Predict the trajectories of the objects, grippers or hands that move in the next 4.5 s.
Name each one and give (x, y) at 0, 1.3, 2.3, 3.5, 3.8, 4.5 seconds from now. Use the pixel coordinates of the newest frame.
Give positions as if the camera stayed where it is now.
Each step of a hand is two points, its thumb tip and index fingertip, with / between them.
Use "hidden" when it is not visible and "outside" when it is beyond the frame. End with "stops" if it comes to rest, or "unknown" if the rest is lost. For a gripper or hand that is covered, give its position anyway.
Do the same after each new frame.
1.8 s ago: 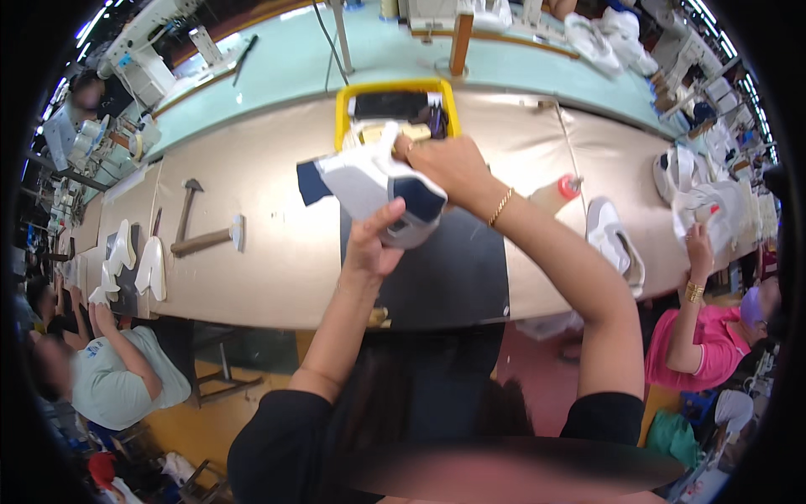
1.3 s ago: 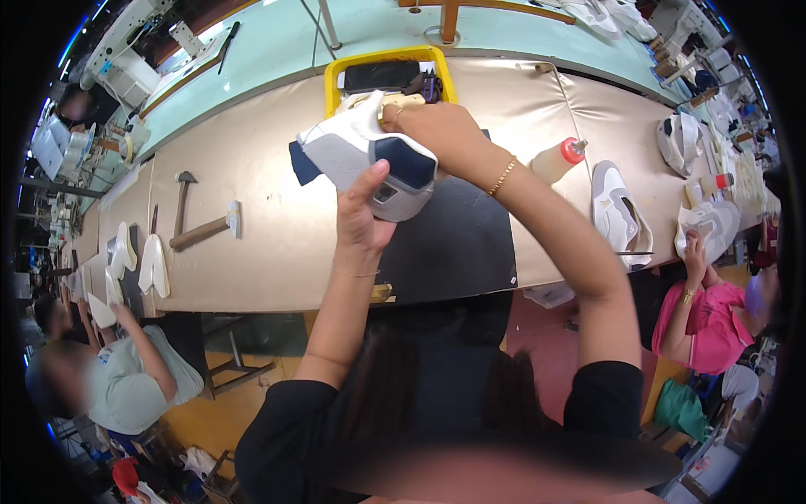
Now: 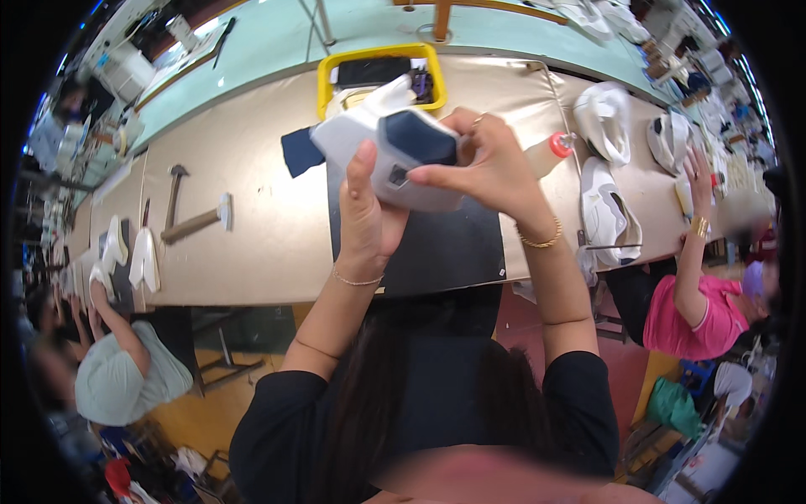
white shoe upper with navy heel patch: (384, 149) (414, 168) (404, 177) (419, 212) (420, 211) (411, 202)
left hand: (352, 149)/(381, 133) (412, 198)/(419, 109) (409, 241)/(414, 235) (415, 279)/(418, 270) (417, 277)/(418, 270) (413, 272)/(415, 258)
right hand: (413, 174)/(431, 145) (435, 201)/(434, 158) (442, 243)/(430, 228) (456, 291)/(439, 275) (457, 289)/(442, 273) (447, 276)/(429, 249)

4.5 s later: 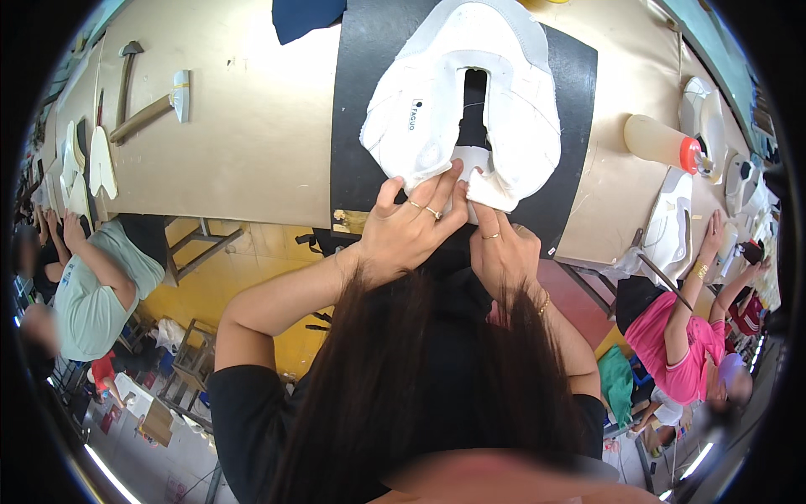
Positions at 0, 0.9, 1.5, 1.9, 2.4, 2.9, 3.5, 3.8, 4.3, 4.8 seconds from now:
white shoe upper with navy heel patch: (463, 111) (466, 97) (469, 98) (526, 58) (473, 133) (527, 18) (467, 46) (448, 53) (466, 55) (476, 54)
left hand: (441, 211)/(449, 193) (424, 196)/(448, 172) (443, 133)/(425, 119) (464, 128)/(521, 96) (475, 177)/(509, 130) (454, 65)/(446, 45) (422, 88)/(426, 84) (434, 99)/(434, 86) (436, 80)/(442, 65) (459, 82)/(464, 62)
right hand: (482, 227)/(472, 188) (453, 204)/(459, 164) (412, 194)/(425, 168) (481, 152)/(483, 133) (528, 164)/(499, 117) (504, 111)/(511, 83) (466, 136)/(472, 132) (461, 140)/(468, 133) (472, 142)/(475, 135) (481, 138)/(483, 125)

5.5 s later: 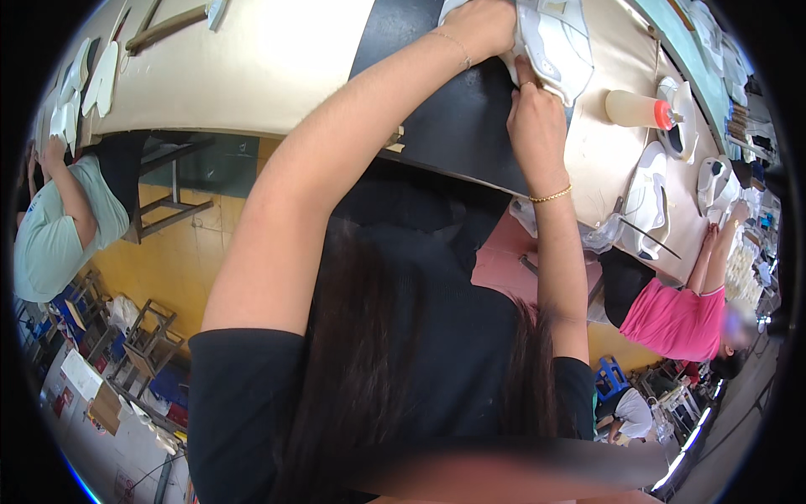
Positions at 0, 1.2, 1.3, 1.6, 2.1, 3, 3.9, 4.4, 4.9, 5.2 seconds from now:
white shoe upper with navy heel patch: (544, 44) (550, 57) (546, 58) (497, 16) (473, 10) (459, 9) (462, 11) stops
left hand: (502, 33)/(500, 25) (511, 25)/(506, 19) (512, 23)/(509, 17) (499, 23)/(492, 5) (467, 19)/outside (471, 30)/(474, 15) (472, 33)/(475, 18) (477, 35)/(481, 20) (471, 32)/(473, 16) (472, 28)/(474, 15)
right hand: (517, 93)/(519, 61) (505, 75)/(507, 70) (505, 77)/(508, 74) (486, 75)/(493, 63) (463, 62)/(471, 49) (443, 56)/(452, 45) (442, 63)/(451, 54) (453, 65)/(465, 52) (451, 64)/(461, 49) (447, 66)/(456, 55)

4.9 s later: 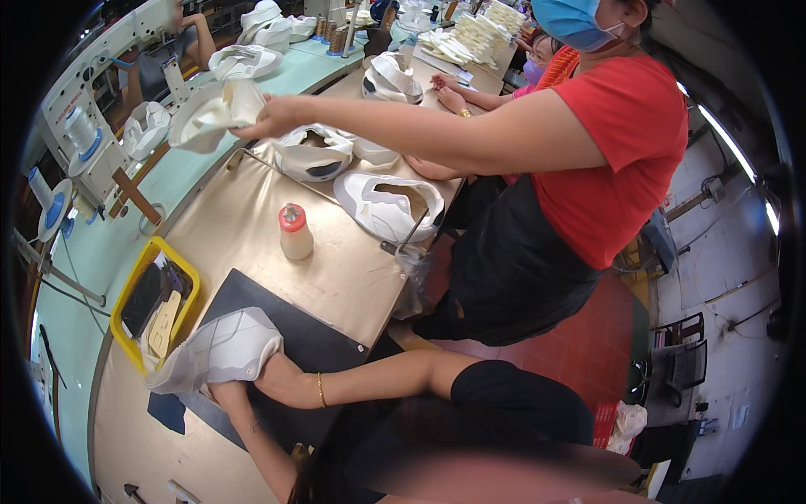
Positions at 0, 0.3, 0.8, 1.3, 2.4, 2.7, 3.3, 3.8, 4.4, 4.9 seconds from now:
right hand: (258, 375)/(247, 361) (260, 376)/(253, 364) (361, 391)/(342, 365) (323, 412)/(322, 404) (297, 400)/(315, 393) (301, 402)/(317, 394) (301, 403)/(317, 395) (300, 402)/(315, 395) (297, 405)/(311, 398) (298, 409)/(307, 404)

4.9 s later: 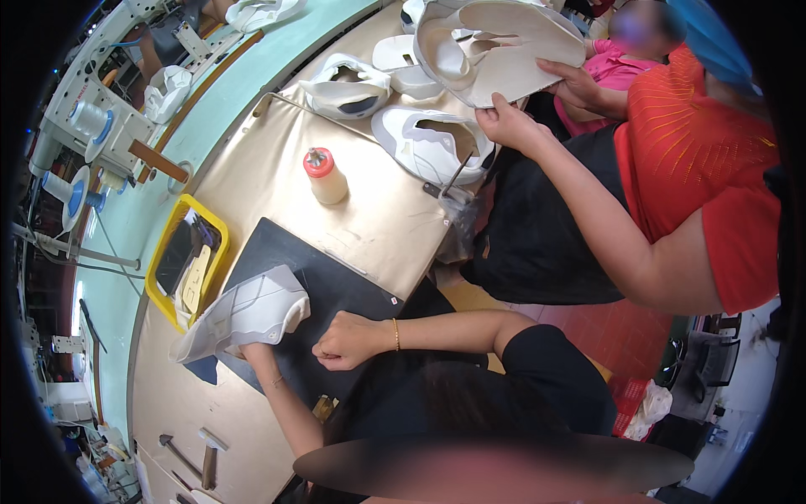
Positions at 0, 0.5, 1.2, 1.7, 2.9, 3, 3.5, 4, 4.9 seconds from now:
right hand: (327, 360)/(336, 355) (327, 364)/(335, 359) (328, 364)/(336, 359) (329, 364)/(335, 359) (330, 325)/(352, 319) (350, 232)/(363, 236) (352, 165)/(354, 157) (352, 168)/(354, 160) unknown

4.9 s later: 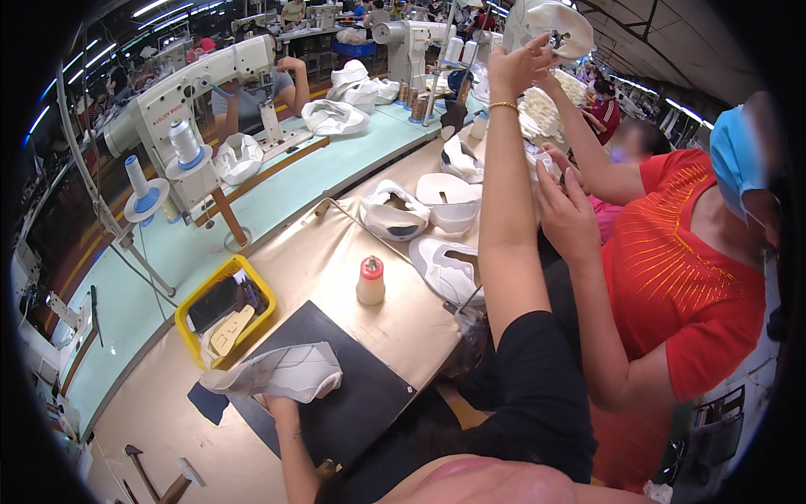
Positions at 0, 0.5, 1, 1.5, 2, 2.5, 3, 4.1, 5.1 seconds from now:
white shoe upper with navy heel patch: (280, 373) (280, 375) (279, 376) (288, 375) (286, 361) (281, 360) (289, 355) (290, 363) (287, 370)
right hand: (499, 48)/(549, 39) (521, 33)/(544, 15) (422, 113)/(423, 109) (388, 165)/(385, 155) (371, 394)/(356, 384) (331, 415)/(309, 397) (337, 397)/(318, 378) (337, 406)/(323, 388) (334, 409)/(321, 392)

